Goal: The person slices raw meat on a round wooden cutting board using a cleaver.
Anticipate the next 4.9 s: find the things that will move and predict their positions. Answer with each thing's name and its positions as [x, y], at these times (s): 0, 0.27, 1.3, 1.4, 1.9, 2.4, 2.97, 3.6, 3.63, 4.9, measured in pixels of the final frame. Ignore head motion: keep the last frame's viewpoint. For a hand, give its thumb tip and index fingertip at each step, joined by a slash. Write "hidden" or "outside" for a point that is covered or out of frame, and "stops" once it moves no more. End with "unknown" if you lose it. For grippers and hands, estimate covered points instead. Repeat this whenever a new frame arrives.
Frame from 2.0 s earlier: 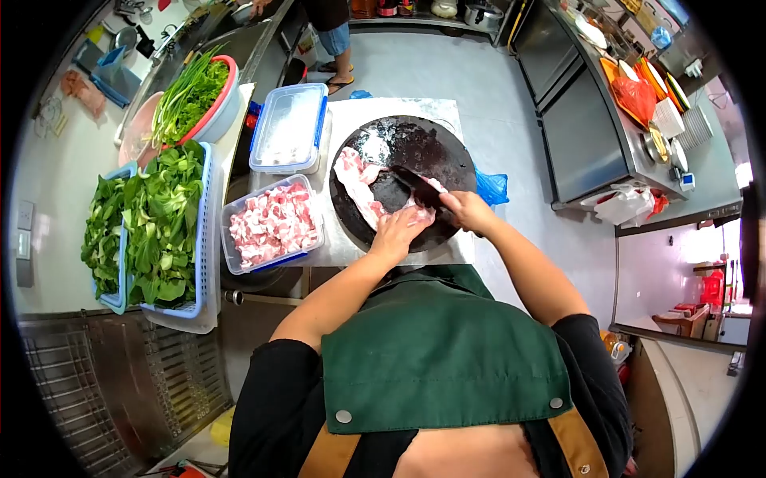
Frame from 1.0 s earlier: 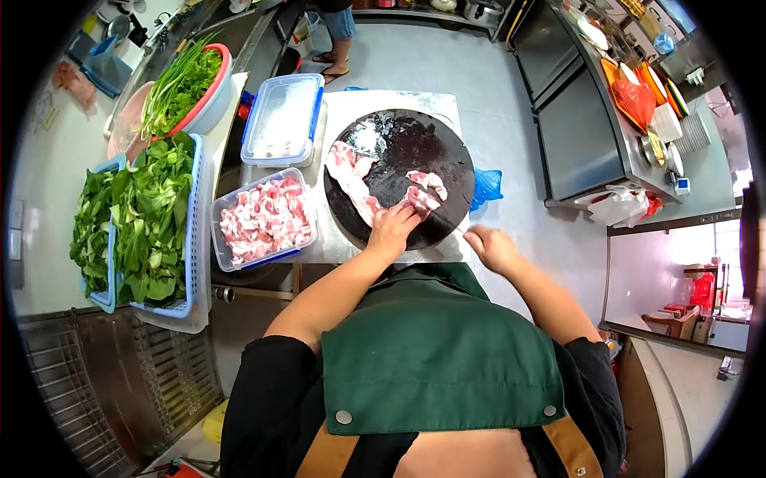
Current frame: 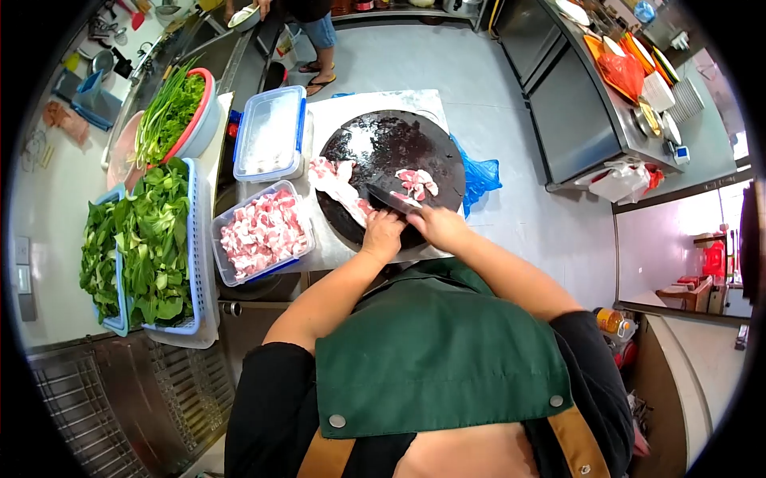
cleaver with black handle: [393, 201] [418, 161] [423, 213] [402, 192] [422, 232] [386, 205] [426, 223] [409, 229] [410, 229] [397, 201]
left hand: [400, 229]/[410, 219] [399, 231]/[412, 221] [396, 230]/[405, 219] [396, 230]/[404, 219] [396, 232]/[404, 221] [395, 230]/[402, 221] [397, 231]/[404, 223] [392, 237]/[396, 229] [392, 236]/[396, 228] [389, 235]/[402, 226]
right hand: [414, 219]/[426, 218] [440, 176]/[443, 190] [439, 229]/[448, 230] [422, 218]/[433, 220] [452, 247]/[460, 247] [405, 222]/[419, 220] [446, 239]/[453, 239] [432, 248]/[441, 246] [431, 250]/[443, 248] [422, 221]/[430, 229]

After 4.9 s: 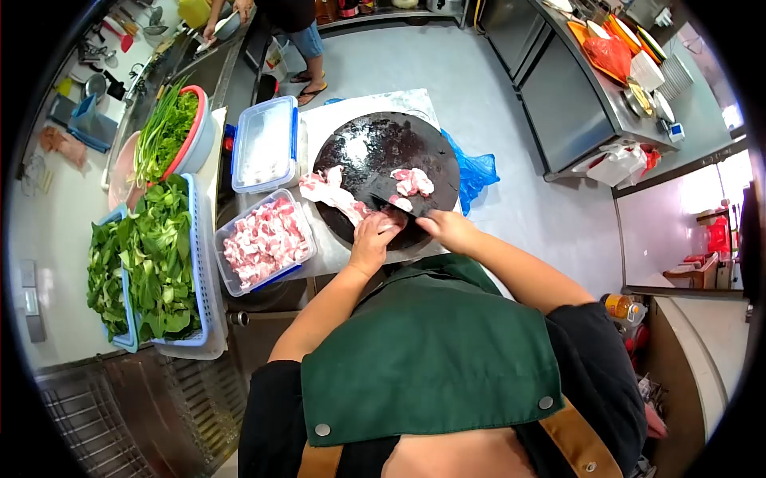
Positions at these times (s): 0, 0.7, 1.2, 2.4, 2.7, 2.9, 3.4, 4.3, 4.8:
cleaver with black handle: [393, 201] [370, 198] [396, 212] [425, 224] [417, 219] [411, 213] [422, 211] [415, 219] [392, 157]
long strip of raw pork: [337, 197] [339, 197] [337, 196] [348, 234] stops
left hand: [388, 235]/[400, 225] [389, 232]/[399, 224] [388, 231]/[395, 226] [399, 223]/[400, 214] [398, 220]/[400, 213] [396, 221]/[398, 216] [401, 217]/[403, 212] [394, 224]/[395, 222] [395, 221]/[401, 215]
right hand: [419, 218]/[428, 226] [398, 205]/[406, 215] [418, 227]/[426, 230] [444, 247]/[452, 240] [435, 246]/[448, 243] [423, 234]/[436, 233] [441, 217]/[452, 221] [433, 238]/[448, 238] [408, 184]/[413, 182]

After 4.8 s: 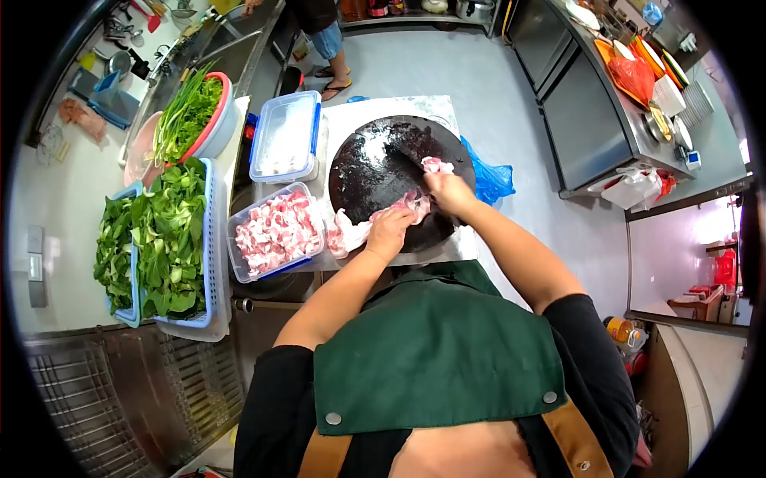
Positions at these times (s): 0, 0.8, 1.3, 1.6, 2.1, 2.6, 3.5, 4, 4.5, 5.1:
cleaver with black handle: [410, 161] [434, 211] [415, 216] [388, 184] [408, 212] [436, 215] [414, 225] [370, 188] [393, 195] [422, 230]
left hand: [407, 224]/[414, 219] [401, 227]/[411, 220] [401, 227]/[408, 222] [399, 228]/[409, 220] [399, 227]/[409, 219] [395, 234]/[405, 219] stops
right hand: [424, 189]/[429, 187] [442, 229]/[454, 231] [429, 233]/[443, 236] [411, 205]/[415, 199] [418, 225]/[422, 224] [449, 231]/[456, 238] [427, 246]/[444, 249] [394, 202]/[403, 203] [414, 213]/[423, 221] [435, 247]/[450, 251]

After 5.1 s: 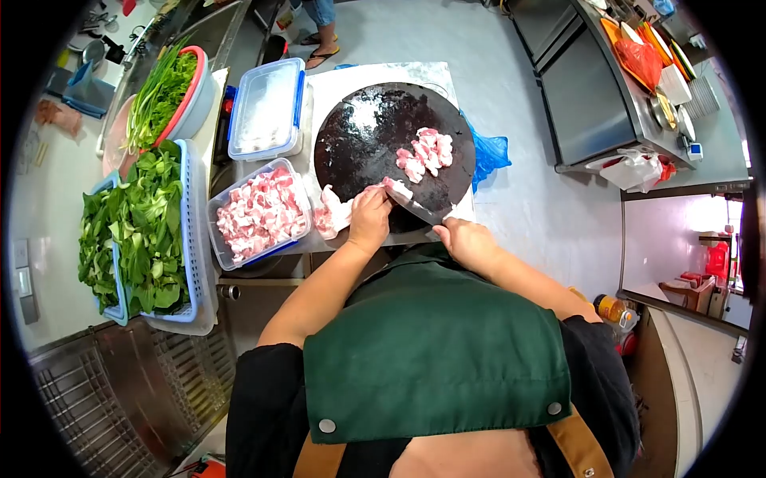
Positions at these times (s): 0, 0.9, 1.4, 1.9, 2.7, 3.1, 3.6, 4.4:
cleaver with black handle: [418, 209] [369, 169] [414, 213] [384, 158] [376, 175] [377, 172] [408, 214] [374, 177]
left hand: [387, 209]/[394, 200] [378, 208]/[388, 197] [383, 211]/[388, 202] [381, 210]/[388, 204] [373, 199]/[379, 188] [383, 213]/[392, 204] [387, 212]/[389, 203] [391, 212]/[394, 206]
right hand: [433, 228]/[449, 233] [381, 186]/[394, 193] [431, 230]/[446, 235] [402, 172]/[405, 168] [401, 191]/[413, 193] [406, 184]/[415, 193] [422, 235]/[438, 241] [399, 198]/[410, 204]

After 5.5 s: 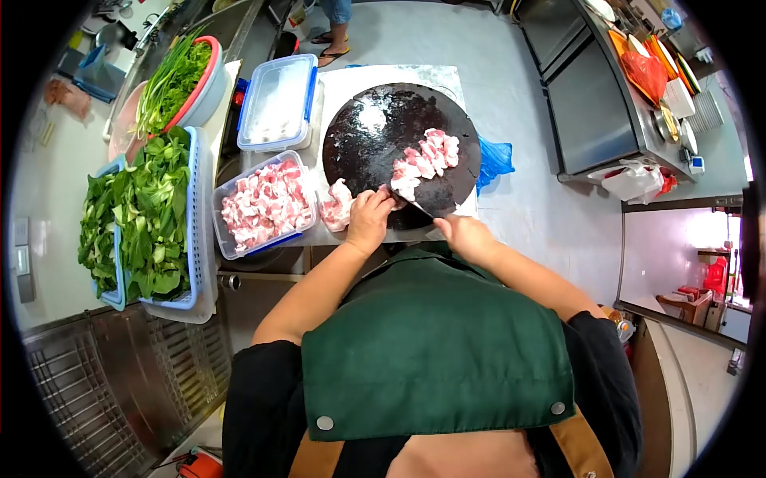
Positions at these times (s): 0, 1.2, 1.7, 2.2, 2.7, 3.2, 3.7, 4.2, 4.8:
cleaver with black handle: [418, 207] [409, 161] [394, 198] [405, 206] [409, 173] [393, 198] [372, 193] [393, 197] [426, 191]
right hand: [432, 218]/[444, 227] [435, 178]/[441, 195] [411, 210]/[426, 219] [428, 223]/[443, 230] [431, 189]/[434, 189] [415, 208]/[427, 219] [397, 209]/[411, 215] [412, 207]/[426, 215] [447, 206]/[451, 224]

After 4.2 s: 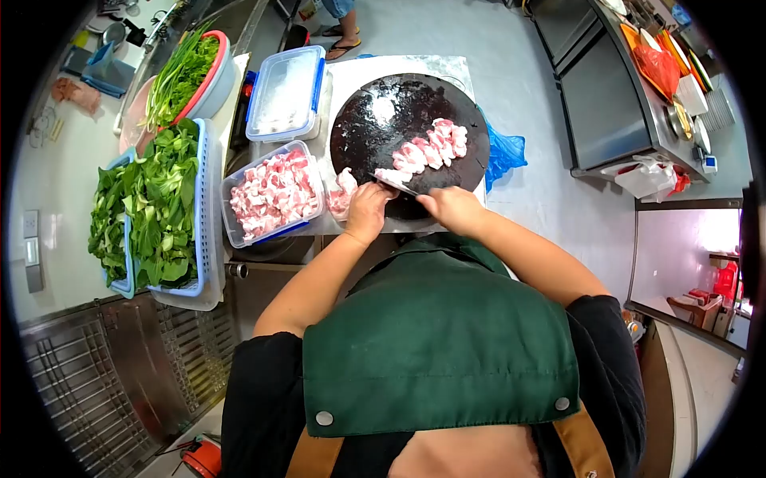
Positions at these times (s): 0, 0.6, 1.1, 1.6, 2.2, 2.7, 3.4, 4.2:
cleaver with black handle: [399, 186] [432, 181] [379, 177] [391, 195] [394, 179] [411, 193] [496, 153] [401, 151]
long strip of raw pork: [345, 196] [350, 194] [347, 192] [344, 195] [338, 189] [341, 190] [376, 196] [376, 196]
pile of raw pork slices: [433, 147] [433, 147] [433, 147] [433, 147] [433, 147] [433, 147] [435, 144] [356, 136]
left hand: [386, 199]/[390, 194] [381, 204]/[387, 193] [380, 203]/[383, 193] [378, 202]/[380, 196] [374, 195]/[370, 180] [376, 197]/[379, 183] [415, 166]/[402, 135] [390, 162]/[355, 118]
right hand: [418, 197]/[432, 205] [453, 195]/[457, 215] [403, 187]/[417, 196] [407, 212]/[425, 214] [415, 188]/[433, 193] [426, 207]/[443, 213] [517, 155]/[502, 180] [419, 138]/[417, 174]

